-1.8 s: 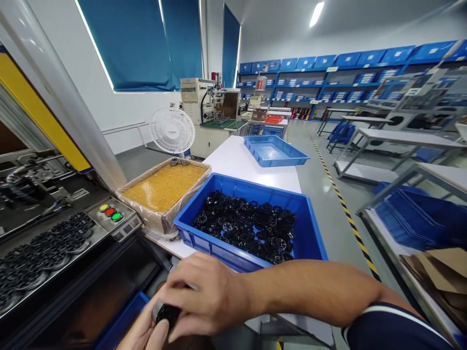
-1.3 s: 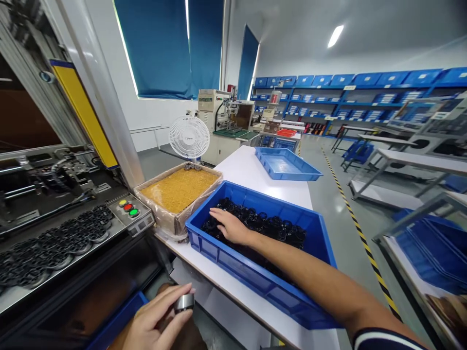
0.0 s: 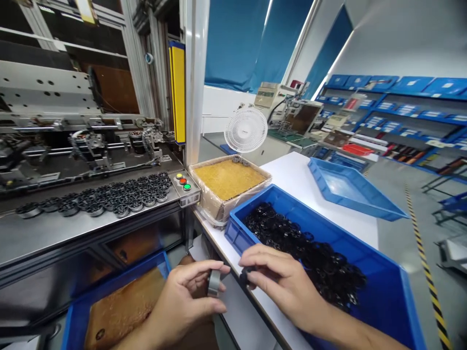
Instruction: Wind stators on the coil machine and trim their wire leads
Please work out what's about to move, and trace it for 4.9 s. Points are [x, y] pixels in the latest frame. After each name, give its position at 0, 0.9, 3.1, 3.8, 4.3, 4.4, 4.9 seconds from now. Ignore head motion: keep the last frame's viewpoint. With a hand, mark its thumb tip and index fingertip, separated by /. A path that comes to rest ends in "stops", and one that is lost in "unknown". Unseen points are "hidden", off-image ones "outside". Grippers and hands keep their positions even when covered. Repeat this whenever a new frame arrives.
steel stator core: [214, 283] [224, 292] hidden hidden hidden hidden hidden
steel stator core: hidden hidden [239, 161] [240, 222] [230, 300] [230, 301] [226, 295]
black plastic stator cap: [244, 278] [234, 294] hidden hidden hidden hidden hidden
left hand: [228, 313]/[225, 267] [242, 325]/[236, 275] [244, 168]/[243, 164] [244, 231]/[245, 215] [245, 331]/[241, 279] [245, 331]/[241, 280] [236, 323]/[233, 273]
right hand: [248, 275]/[238, 272] [243, 303]/[236, 281] [265, 266]/[264, 250] [272, 237]/[269, 225] [247, 309]/[241, 291] [250, 311]/[243, 292] [244, 314]/[240, 287]

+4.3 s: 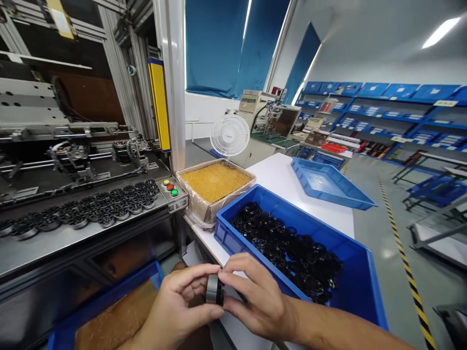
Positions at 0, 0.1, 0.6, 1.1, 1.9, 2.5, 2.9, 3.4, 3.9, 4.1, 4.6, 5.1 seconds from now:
steel stator core: [212, 290] [212, 291] [209, 288] [210, 287] [195, 277] [203, 273] [216, 277] [212, 279] [215, 288] [215, 288] [212, 285] [213, 285]
black plastic stator cap: hidden hidden hidden hidden hidden [230, 257] [224, 278] [220, 281] [223, 289] [223, 288] stops
left hand: [225, 316]/[221, 270] [225, 316]/[221, 271] [219, 311]/[217, 267] [219, 307]/[217, 266] [205, 282]/[207, 256] [214, 291]/[212, 254] [228, 297]/[226, 260] [225, 302]/[223, 262] [227, 311]/[228, 267] [225, 316]/[225, 271] [224, 305]/[225, 270] [224, 309]/[226, 268]
right hand: [228, 297]/[220, 279] [230, 298]/[221, 280] [224, 301]/[220, 276] [225, 299]/[219, 276] [260, 237]/[262, 234] [237, 248]/[232, 248] [233, 281]/[223, 264] [228, 290]/[221, 273] [231, 306]/[222, 274] [229, 308]/[222, 277] [225, 304]/[222, 277] [226, 314]/[223, 274]

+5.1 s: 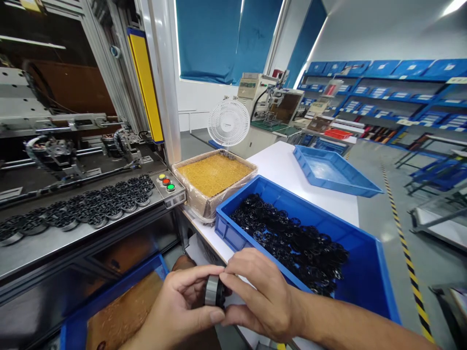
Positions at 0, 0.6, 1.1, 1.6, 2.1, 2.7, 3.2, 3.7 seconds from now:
steel stator core: [212, 291] [211, 297] [89, 240] hidden hidden hidden hidden hidden
yellow separator sheet: [215, 173] [215, 173] [215, 173] [215, 173] [215, 173] [220, 171] [223, 170] [233, 158]
left hand: [225, 318]/[226, 271] [224, 328]/[227, 275] [97, 243]/[95, 230] [64, 224]/[67, 219] [211, 182]/[210, 176] [207, 180]/[206, 176] [207, 180]/[207, 174] [206, 152]/[208, 152]
right hand: [227, 325]/[222, 279] [227, 311]/[218, 289] unknown

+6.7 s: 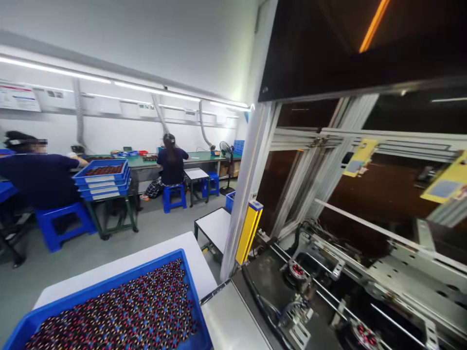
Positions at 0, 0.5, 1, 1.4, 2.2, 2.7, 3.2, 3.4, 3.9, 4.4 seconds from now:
green-and-black wire cutters: hidden hidden [296, 329] [280, 273] [286, 279] [287, 279] outside outside outside outside

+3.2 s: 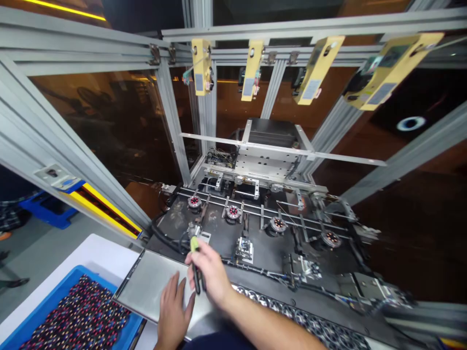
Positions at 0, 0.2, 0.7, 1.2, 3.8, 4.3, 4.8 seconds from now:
green-and-black wire cutters: [195, 249] [221, 234] [223, 229] [223, 229] [341, 270] [342, 267] outside
right hand: [191, 254]/[188, 249] [217, 233]/[216, 230] [220, 228]/[219, 228] [218, 229]/[216, 232] [348, 272]/[338, 268] [347, 267]/[339, 266] outside/[253, 347]

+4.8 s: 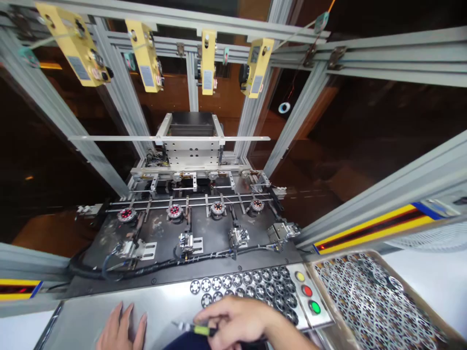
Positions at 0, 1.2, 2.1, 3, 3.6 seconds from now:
green-and-black wire cutters: [198, 330] [159, 309] stops
red wire-wound stator: [127, 214] [127, 214] [128, 215] [126, 213] [105, 329]
red wire-wound stator: [174, 210] [174, 210] [176, 210] [173, 208] [137, 317]
left hand: [142, 317]/[133, 306] [120, 332]/[123, 318] [129, 218]/[131, 210] [132, 211]/[133, 206] [107, 334]/[115, 328]

